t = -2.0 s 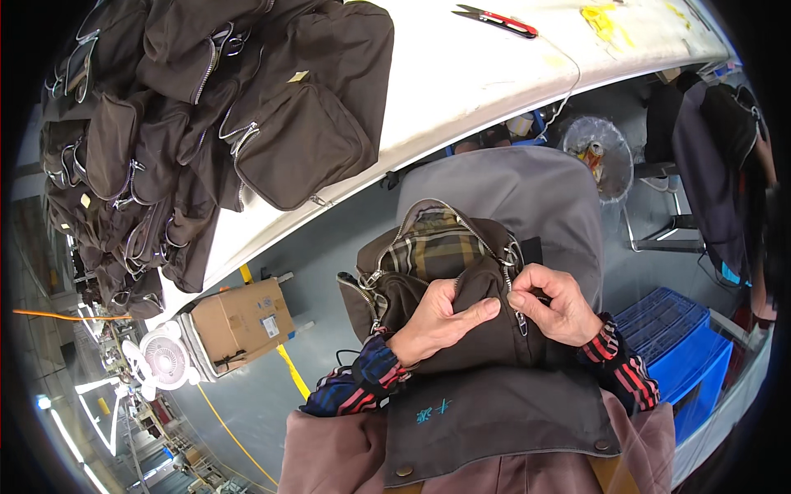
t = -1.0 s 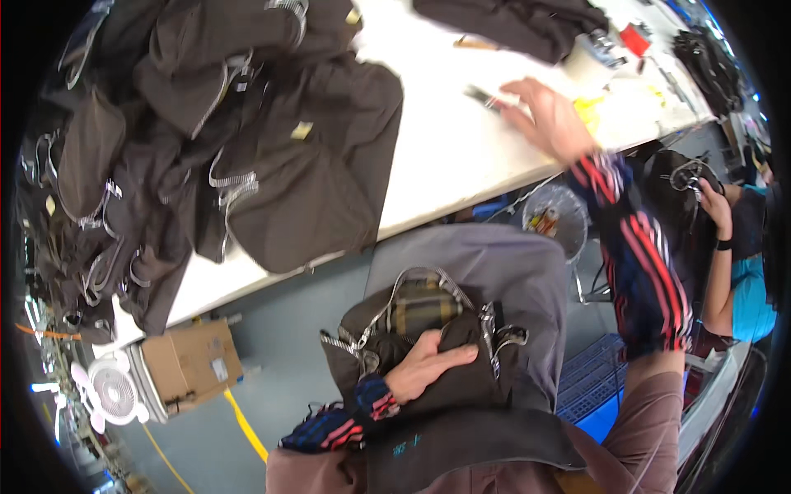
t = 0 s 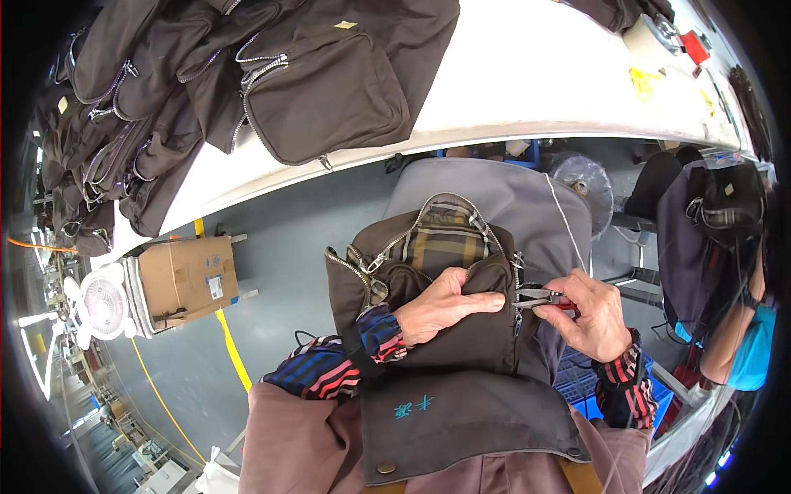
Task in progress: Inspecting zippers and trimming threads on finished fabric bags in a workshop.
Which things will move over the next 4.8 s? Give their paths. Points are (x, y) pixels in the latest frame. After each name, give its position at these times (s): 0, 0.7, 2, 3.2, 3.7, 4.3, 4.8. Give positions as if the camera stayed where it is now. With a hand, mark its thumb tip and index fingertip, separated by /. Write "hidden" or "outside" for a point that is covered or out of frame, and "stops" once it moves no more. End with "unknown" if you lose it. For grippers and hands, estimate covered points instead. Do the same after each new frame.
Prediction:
dark brown zippered bag with plaid lining: (435, 290) (435, 290) (447, 283) (473, 295) stops
red-handled thread snips: (548, 298) (542, 297) (542, 269) (564, 291) (548, 295) (544, 296) (539, 300)
left hand: (502, 305)/(491, 288) (505, 304)/(508, 302) (498, 306)/(518, 286) (491, 287)/(507, 287) (502, 273)/(506, 268) (497, 288)/(509, 279) (496, 272)/(504, 267)
right hand: (543, 312)/(555, 290) (529, 313)/(535, 293) (526, 275)/(520, 291) (546, 292)/(536, 293) (535, 306)/(539, 287) (533, 308)/(539, 293) (527, 313)/(535, 293)

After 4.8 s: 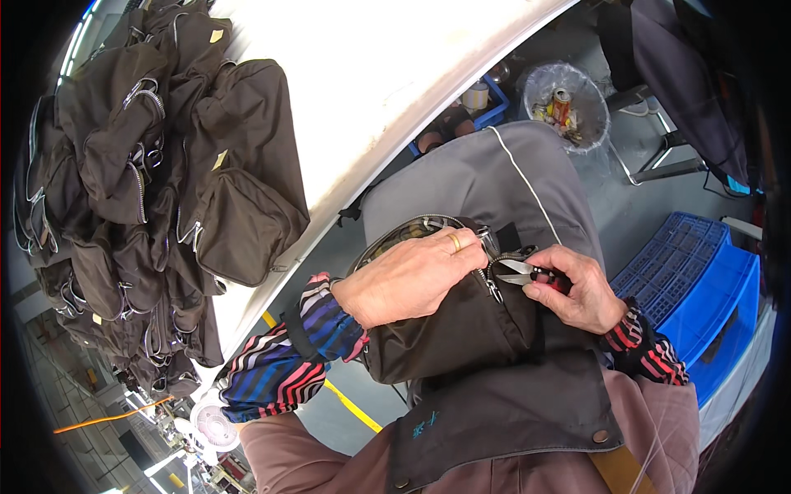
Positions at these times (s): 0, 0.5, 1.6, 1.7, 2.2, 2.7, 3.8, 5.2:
dark brown zippered bag with plaid lining: (451, 309) (450, 307) (446, 307) (446, 307) (447, 307) (446, 308) (429, 306) (401, 274)
red-handled thread snips: (534, 273) (533, 273) (521, 276) (521, 276) (514, 276) (508, 275) (523, 272) (498, 262)
left hand: (466, 274)/(472, 266) (455, 279)/(471, 269) (462, 273)/(475, 258) (463, 274)/(475, 260) (453, 273)/(470, 264) (456, 274)/(468, 266) (437, 282)/(442, 290) (414, 293)/(445, 293)
right hand: (529, 291)/(531, 266) (527, 290)/(528, 266) (518, 288)/(528, 271) (517, 288)/(528, 271) (511, 287)/(520, 269) (507, 286)/(518, 270) (491, 288)/(508, 298) (479, 298)/(483, 298)

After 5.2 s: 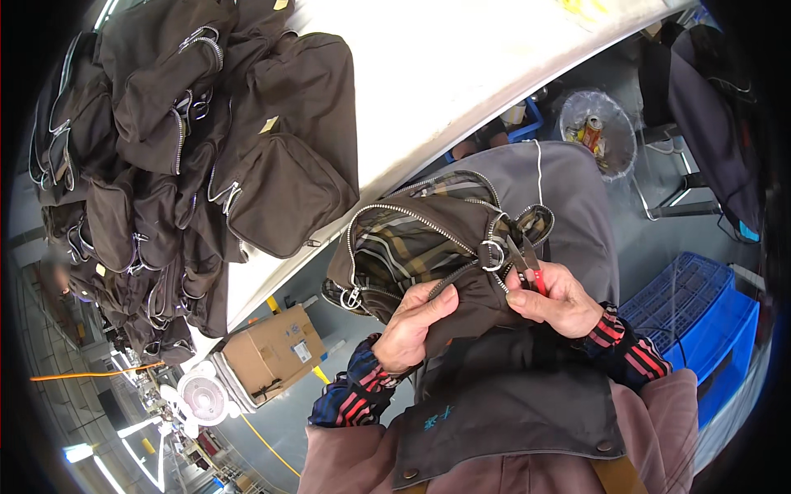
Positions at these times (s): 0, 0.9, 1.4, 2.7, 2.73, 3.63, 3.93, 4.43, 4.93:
dark brown zippered bag with plaid lining: (439, 266) (426, 291) (425, 305) (425, 316) (428, 314) (425, 321) (426, 322) (431, 321) (424, 325)
red-handled thread snips: (528, 268) (546, 329) (528, 349) hidden hidden outside stops
left hand: (450, 286)/(476, 291) (461, 327)/(477, 315) (406, 308)/(435, 278) (432, 341)/(471, 328) (433, 341)/(473, 328) (446, 362)/(465, 344) (438, 361)/(447, 337) (460, 368)/(470, 342) unknown
right hand: (512, 297)/(515, 299) (509, 347)/(519, 339) (510, 363)/(511, 348) (550, 342)/(534, 325) (552, 331)/(538, 316) (525, 288)/(517, 259) (531, 302)/(527, 283) (565, 206)/(569, 207) (530, 315)/(531, 304)

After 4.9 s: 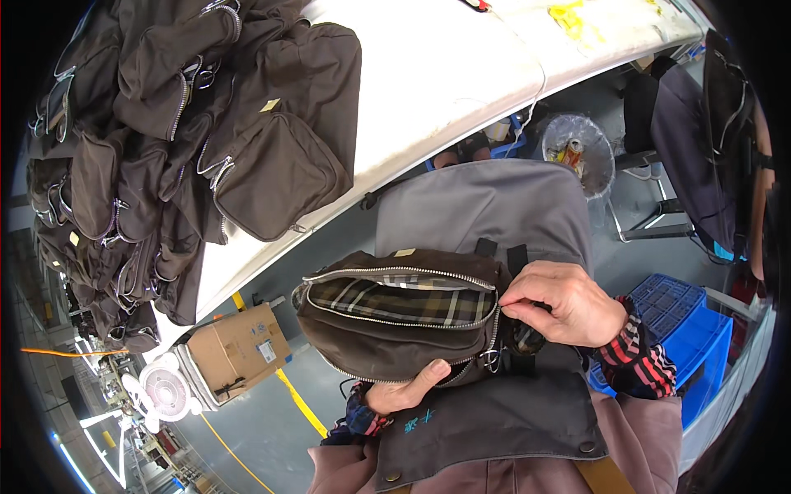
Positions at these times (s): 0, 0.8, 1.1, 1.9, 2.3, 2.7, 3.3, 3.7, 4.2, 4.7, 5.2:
dark brown zippered bag with plaid lining: (405, 319) (407, 315) (431, 304) (475, 271) (522, 297) (507, 282) (502, 312) (497, 333) (523, 329) (527, 333) (528, 311)
right hand: (511, 312)/(512, 302) (563, 249)/(562, 260) (459, 268)/(432, 215) (515, 163)/(490, 152) (580, 182)/(564, 191) (568, 205)/(560, 204) (610, 258)/(603, 251) (554, 220)/(552, 219) (591, 297)/(590, 275) (602, 327)/(595, 292) (606, 160)/(600, 164)

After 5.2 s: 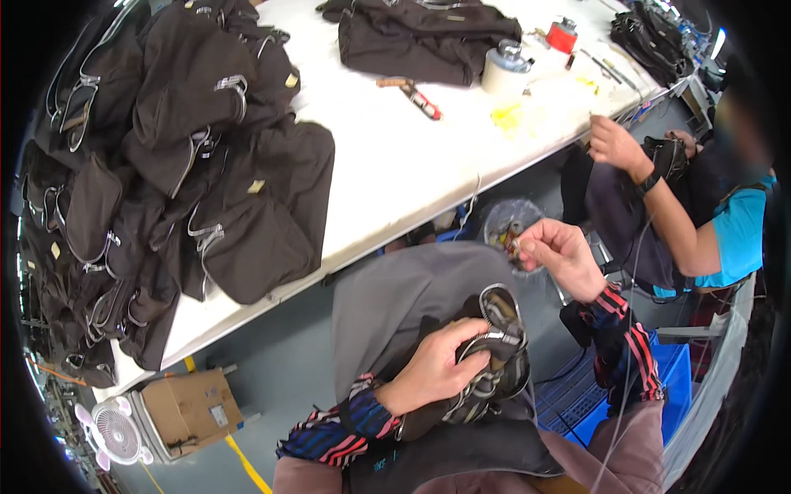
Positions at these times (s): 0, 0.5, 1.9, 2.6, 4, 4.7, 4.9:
dark brown zippered bag with plaid lining: (467, 367) (462, 359) (449, 323) (444, 329) (462, 333) stops
left hand: (486, 356)/(489, 330) (475, 347)/(478, 319) (446, 406)/(483, 377) (431, 360)/(451, 352) (512, 349)/(520, 336) stops
right hand: (528, 242)/(524, 245) (540, 143)/(539, 141) (531, 312)/(533, 284) (564, 311)/(558, 303) (535, 346)/(536, 327) (533, 339)/(530, 327) (537, 322)/(538, 316)

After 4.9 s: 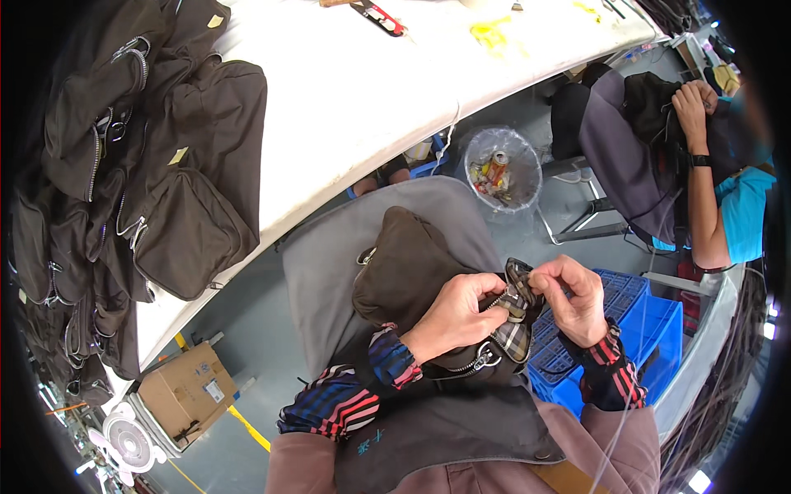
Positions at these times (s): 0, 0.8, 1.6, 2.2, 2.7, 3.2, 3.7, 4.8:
dark brown zippered bag with plaid lining: (439, 296) (434, 295) (437, 291) (449, 243) (455, 286) (456, 306) (458, 339) (468, 331)
left hand: (503, 314)/(509, 305) (502, 309)/(505, 301) (500, 306)/(510, 287) (431, 231)/(415, 173) (361, 264)/(306, 195) (371, 302)/(400, 243) (438, 326)/(452, 328) (490, 265)/(464, 300)
right hand: (535, 285)/(536, 279) (527, 305)/(522, 290) (554, 74)/(553, 71) (506, 332)/(538, 279) (501, 296)/(529, 238) (499, 321)/(512, 286) (464, 269)/(462, 250) (492, 313)/(494, 303)

